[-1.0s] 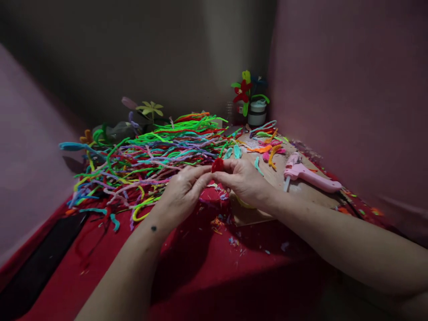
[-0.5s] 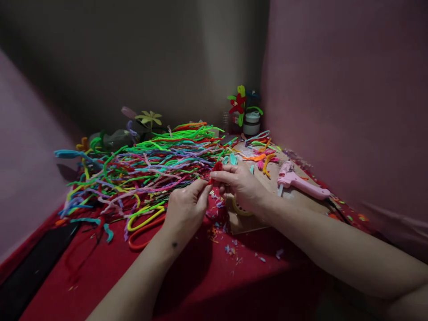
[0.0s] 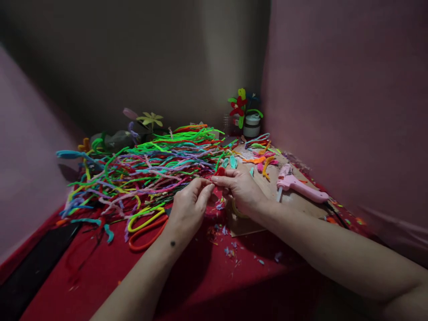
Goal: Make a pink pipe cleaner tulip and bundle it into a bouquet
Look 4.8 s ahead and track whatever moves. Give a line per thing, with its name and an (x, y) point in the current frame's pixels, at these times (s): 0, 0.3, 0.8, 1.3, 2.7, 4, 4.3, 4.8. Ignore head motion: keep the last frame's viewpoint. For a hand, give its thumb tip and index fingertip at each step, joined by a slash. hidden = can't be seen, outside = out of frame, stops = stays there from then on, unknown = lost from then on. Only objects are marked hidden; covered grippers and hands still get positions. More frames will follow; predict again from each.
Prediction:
small folded red pipe cleaner piece: (219, 175) (215, 180) (215, 178) (211, 171) (242, 165) stops
left hand: (215, 188)/(216, 193) (215, 185)/(215, 196) (214, 184)/(213, 193) (206, 181)/(206, 187) (168, 153)/(170, 154) (194, 175)/(205, 168) (205, 196)/(214, 192) (211, 174)/(210, 176)
right hand: (212, 178)/(218, 183) (213, 174)/(220, 185) (216, 169)/(219, 178) (224, 162)/(223, 179) (195, 236)/(212, 244) (215, 166)/(212, 172) (221, 162)/(219, 166) (215, 168)/(214, 174)

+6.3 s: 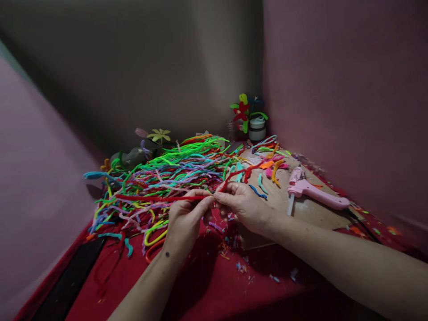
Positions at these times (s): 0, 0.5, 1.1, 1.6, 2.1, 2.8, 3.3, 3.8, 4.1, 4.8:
long red pipe cleaner: (211, 197) (214, 202) (210, 203) (208, 200) (198, 196) (201, 200) (202, 200) (202, 182) (207, 185) (218, 178)
scissors with red and yellow handles: (159, 238) (159, 238) (159, 238) (159, 238) (159, 238) (159, 238) (159, 238) (159, 238) (159, 238) (179, 235)
left hand: (213, 198)/(213, 201) (218, 202)/(216, 206) (212, 202)/(209, 208) (212, 200)/(212, 197) (204, 197)/(199, 202) (213, 200)/(211, 202) (207, 200)/(204, 201) unknown
right hand: (213, 195)/(219, 199) (225, 175)/(222, 180) (229, 169)/(222, 178) (221, 181)/(223, 182) (220, 183)/(220, 186) (215, 191)/(219, 195) (216, 191)/(216, 197) (230, 173)/(229, 176) (233, 169)/(234, 172) (230, 172)/(232, 176)

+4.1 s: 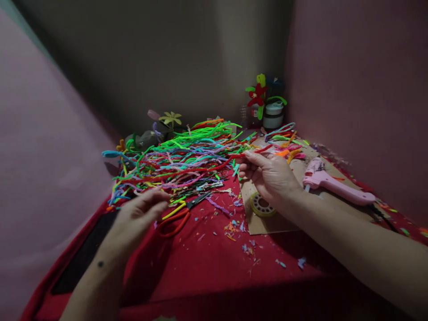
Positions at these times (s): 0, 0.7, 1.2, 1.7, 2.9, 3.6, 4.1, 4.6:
long red pipe cleaner: (217, 167) (229, 162) (234, 169) stops
scissors with red and yellow handles: (181, 213) (186, 213) (209, 186) (209, 186) (213, 191) (212, 192) stops
left hand: (167, 202)/(167, 196) (178, 221)/(178, 223) (194, 199)/(197, 201) (191, 196)/(194, 201) (198, 202)/(201, 205) (199, 201)/(202, 208) (200, 202)/(203, 206) (199, 204)/(202, 209)
right hand: (246, 152)/(247, 156) (242, 156)/(243, 160) (241, 159)/(243, 163) (242, 159)/(246, 166) (243, 163)/(246, 169) (239, 164)/(241, 174) (238, 166)/(240, 174) (237, 169)/(237, 176)

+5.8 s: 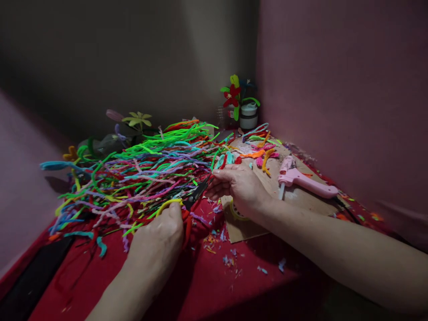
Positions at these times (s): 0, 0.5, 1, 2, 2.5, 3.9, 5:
long red pipe cleaner: (211, 177) (211, 178) (207, 182) (196, 196) (195, 196) (195, 199) (207, 173)
scissors with red and yellow handles: (185, 205) (186, 205) (179, 202) (165, 188) (162, 188) (174, 198) (185, 206)
left hand: (168, 219)/(175, 223) (169, 220)/(175, 223) (172, 218)/(176, 217) (195, 200)/(185, 193) (193, 200)/(185, 195) (198, 205)/(186, 202) (175, 220)/(177, 224)
right hand: (214, 175)/(214, 183) (214, 171)/(215, 182) (215, 171)/(216, 180) (199, 195)/(198, 197) (195, 195)/(198, 196) (195, 195)/(198, 203) (206, 173)/(208, 177)

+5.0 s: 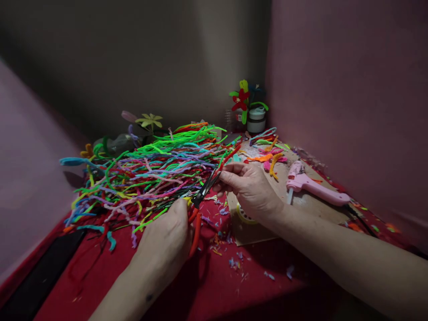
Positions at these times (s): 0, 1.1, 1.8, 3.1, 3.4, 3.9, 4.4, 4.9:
long red pipe cleaner: (217, 174) (216, 175) (215, 172) (199, 174) (192, 186) (205, 177) (192, 169) (184, 171)
scissors with red and yellow handles: (193, 205) (192, 207) (202, 220) (203, 230) stops
left hand: (183, 219)/(185, 223) (176, 220)/(184, 223) (188, 230)/(188, 236) (182, 169)/(191, 174) (196, 181)/(200, 190) (214, 174)/(214, 170) (186, 166)/(187, 169) (182, 165)/(179, 173)
right hand: (216, 173)/(218, 178) (215, 175)/(218, 180) (226, 162)/(231, 164) (228, 160)/(230, 158) (229, 155)/(236, 154) (215, 173)/(221, 181) (211, 190)/(205, 177) (212, 179)/(209, 182)

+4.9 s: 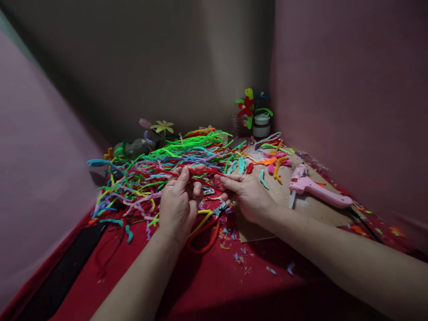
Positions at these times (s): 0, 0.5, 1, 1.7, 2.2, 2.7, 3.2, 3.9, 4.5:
long red pipe cleaner: (194, 171) (198, 188) (196, 176) (196, 173) (197, 173) (198, 173) (201, 176) (203, 178) (207, 183)
left hand: (193, 166)/(190, 173) (189, 166)/(188, 173) (212, 179)/(212, 181) (207, 176)/(209, 181) (210, 177)/(205, 186) (212, 180)/(206, 188) (215, 182)/(208, 190) (214, 185)/(212, 192) (214, 197)/(213, 201)
right hand: (218, 179)/(216, 181) (209, 208)/(214, 218) (213, 190)/(209, 199) (215, 191)/(215, 190) (214, 197)/(218, 195) (214, 194)/(215, 196) (215, 194)/(215, 198) (216, 193)/(218, 196) (216, 201)/(220, 204)

